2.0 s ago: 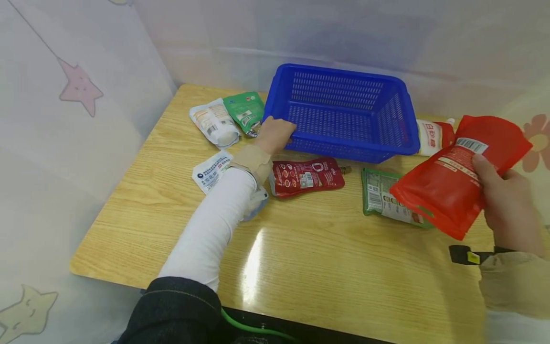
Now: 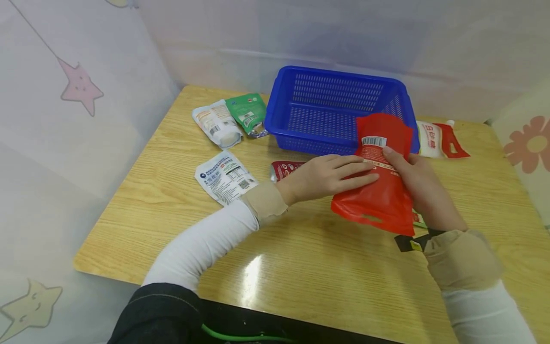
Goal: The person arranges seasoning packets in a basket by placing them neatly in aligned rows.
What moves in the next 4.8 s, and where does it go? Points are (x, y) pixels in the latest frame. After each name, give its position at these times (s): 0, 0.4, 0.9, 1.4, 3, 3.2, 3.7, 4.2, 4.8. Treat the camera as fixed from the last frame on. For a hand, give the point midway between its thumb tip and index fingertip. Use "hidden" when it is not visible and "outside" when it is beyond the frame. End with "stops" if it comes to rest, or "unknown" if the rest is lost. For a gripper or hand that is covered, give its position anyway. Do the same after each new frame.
large red dried chili packet: (379, 175) (375, 174) (373, 155) (376, 155) (444, 123) (455, 114) (471, 103) (456, 100) (442, 96)
left hand: (371, 176) (368, 176) (365, 165) (368, 164) (315, 133) (310, 135) (306, 141) stops
right hand: (396, 153) (395, 149) (411, 142) (402, 141) (431, 129) (440, 125) (449, 118) unknown

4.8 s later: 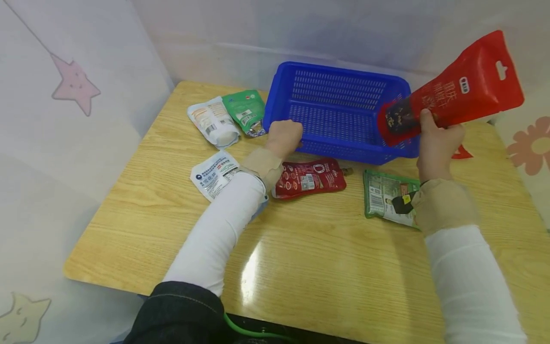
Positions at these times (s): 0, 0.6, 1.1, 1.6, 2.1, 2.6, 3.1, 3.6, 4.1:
large red dried chili packet: (449, 97) (428, 100) (421, 100) (412, 99) (403, 98) stops
right hand: (443, 101) (428, 106) (421, 103) (415, 104) (406, 105) stops

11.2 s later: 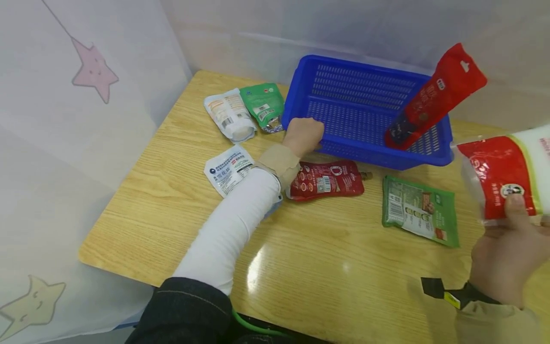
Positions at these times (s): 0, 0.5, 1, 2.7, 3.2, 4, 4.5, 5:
red and white sugar pouch with spout: hidden (506, 155) (472, 152) (413, 170) (419, 180) (446, 177) (452, 175) (442, 142)
left hand: (325, 142) (334, 139) (348, 115) (365, 184) (371, 190) (348, 136) (324, 139) (320, 138)

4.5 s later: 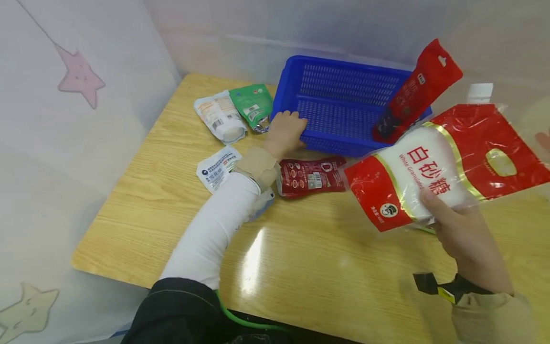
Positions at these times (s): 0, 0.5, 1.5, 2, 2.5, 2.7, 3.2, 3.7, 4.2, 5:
red and white sugar pouch with spout: (434, 164) (424, 134) (407, 88) (396, 91) (390, 95) stops

